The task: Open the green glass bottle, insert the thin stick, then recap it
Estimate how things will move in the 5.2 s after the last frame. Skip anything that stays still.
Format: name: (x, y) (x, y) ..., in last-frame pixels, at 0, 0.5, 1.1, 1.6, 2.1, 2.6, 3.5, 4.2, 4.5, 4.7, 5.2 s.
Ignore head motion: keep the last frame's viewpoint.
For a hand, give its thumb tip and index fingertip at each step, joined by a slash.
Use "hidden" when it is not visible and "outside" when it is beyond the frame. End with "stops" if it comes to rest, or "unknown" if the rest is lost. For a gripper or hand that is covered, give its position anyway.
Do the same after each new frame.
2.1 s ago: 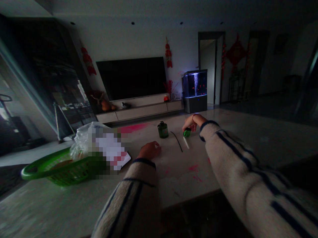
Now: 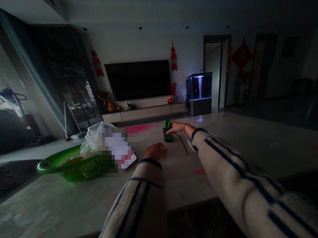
green glass bottle: (168, 135) (173, 144) (172, 144) (173, 143) (173, 140) (174, 138) stops
shiny green bottle cap: (167, 124) (171, 131) (171, 131) (171, 131) (171, 129) (172, 127) stops
right hand: (166, 136)/(167, 132) (174, 145)/(168, 139) (191, 118)/(186, 121) (189, 124)/(186, 127) (187, 143)/(184, 139) (188, 139)/(186, 138) (189, 133)/(188, 136) (189, 135)/(188, 138) (185, 134)/(189, 139) (195, 119)/(200, 134) (178, 135)/(179, 131)

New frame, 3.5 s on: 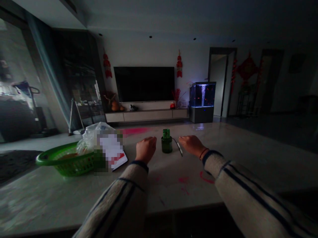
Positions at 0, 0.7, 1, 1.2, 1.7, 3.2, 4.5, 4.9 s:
left hand: (154, 141)/(155, 145) (155, 145)/(155, 148) (163, 143)/(157, 152) (152, 132)/(153, 150) (161, 140)/(159, 147) (159, 142)/(157, 148) (176, 148)/(171, 141) (172, 151)/(167, 143)
right hand: (181, 141)/(180, 145) (180, 144)/(179, 146) (176, 142)/(180, 148) (185, 129)/(189, 144) (170, 142)/(173, 138) (161, 147)/(164, 139) (167, 141)/(167, 137) (176, 127)/(173, 127)

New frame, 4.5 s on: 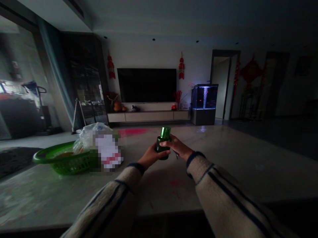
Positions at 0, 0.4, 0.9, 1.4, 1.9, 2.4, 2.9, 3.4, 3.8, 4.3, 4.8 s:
shiny green bottle cap: (165, 133) (164, 136) (169, 142) (171, 141) (169, 141) (167, 141) (166, 141) (166, 141) (167, 141) (167, 143) (166, 144)
left hand: (170, 151)/(166, 143) (166, 154)/(163, 146) (168, 160)/(163, 150) (169, 161)/(164, 151) (168, 161)/(164, 151) (168, 160)/(163, 150) (166, 159)/(161, 150) (166, 159)/(161, 150) (166, 160)/(161, 151) (165, 161)/(160, 152) (165, 163)/(160, 153)
right hand: (161, 144)/(161, 139) (170, 130)/(168, 130) (165, 136)/(173, 142) (166, 136)/(173, 144) (166, 137)/(168, 138) (168, 138)/(167, 136) (169, 137)/(167, 135) (168, 136)/(169, 131) (169, 136)/(168, 134) (169, 140)/(167, 134) (167, 138)/(168, 136)

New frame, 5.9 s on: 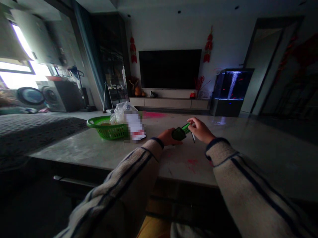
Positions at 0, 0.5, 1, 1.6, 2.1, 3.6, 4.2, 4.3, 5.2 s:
shiny green bottle cap: (186, 128) (187, 126) (187, 129) (187, 128) (186, 128) (187, 126) (188, 128) (187, 128) (200, 129)
right hand: (189, 126)/(187, 122) (191, 125)/(187, 119) (188, 124)/(188, 120) (188, 121)/(189, 122) (189, 124)/(189, 119) (191, 122)/(191, 118) (191, 126)/(187, 123) (191, 127)/(187, 124) (197, 132)/(200, 124)

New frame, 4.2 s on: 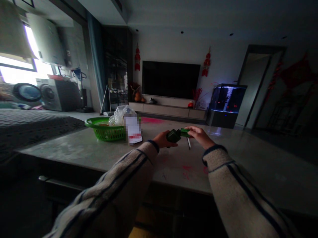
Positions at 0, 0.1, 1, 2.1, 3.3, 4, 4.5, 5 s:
shiny green bottle cap: (185, 133) (185, 133) (196, 135) (204, 143) stops
right hand: (188, 133)/(185, 130) (188, 134)/(185, 130) (193, 139)/(197, 132) (187, 133)/(185, 131) (179, 135)/(181, 133) (179, 136)/(178, 134) (182, 137)/(178, 130) (184, 138)/(179, 132)

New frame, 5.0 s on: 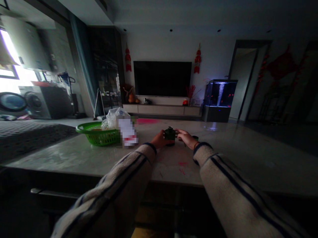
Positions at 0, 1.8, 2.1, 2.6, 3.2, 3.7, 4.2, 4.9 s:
thin dark stick: hidden hidden (170, 120) (162, 123) (173, 135) (181, 125) (190, 120) (186, 119)
left hand: (173, 143)/(167, 133) (170, 138)/(165, 132) (168, 133)/(164, 129) (166, 128)/(166, 130) (174, 138)/(172, 139) (174, 134)/(172, 135) (163, 127)/(162, 130) (171, 138)/(167, 133)

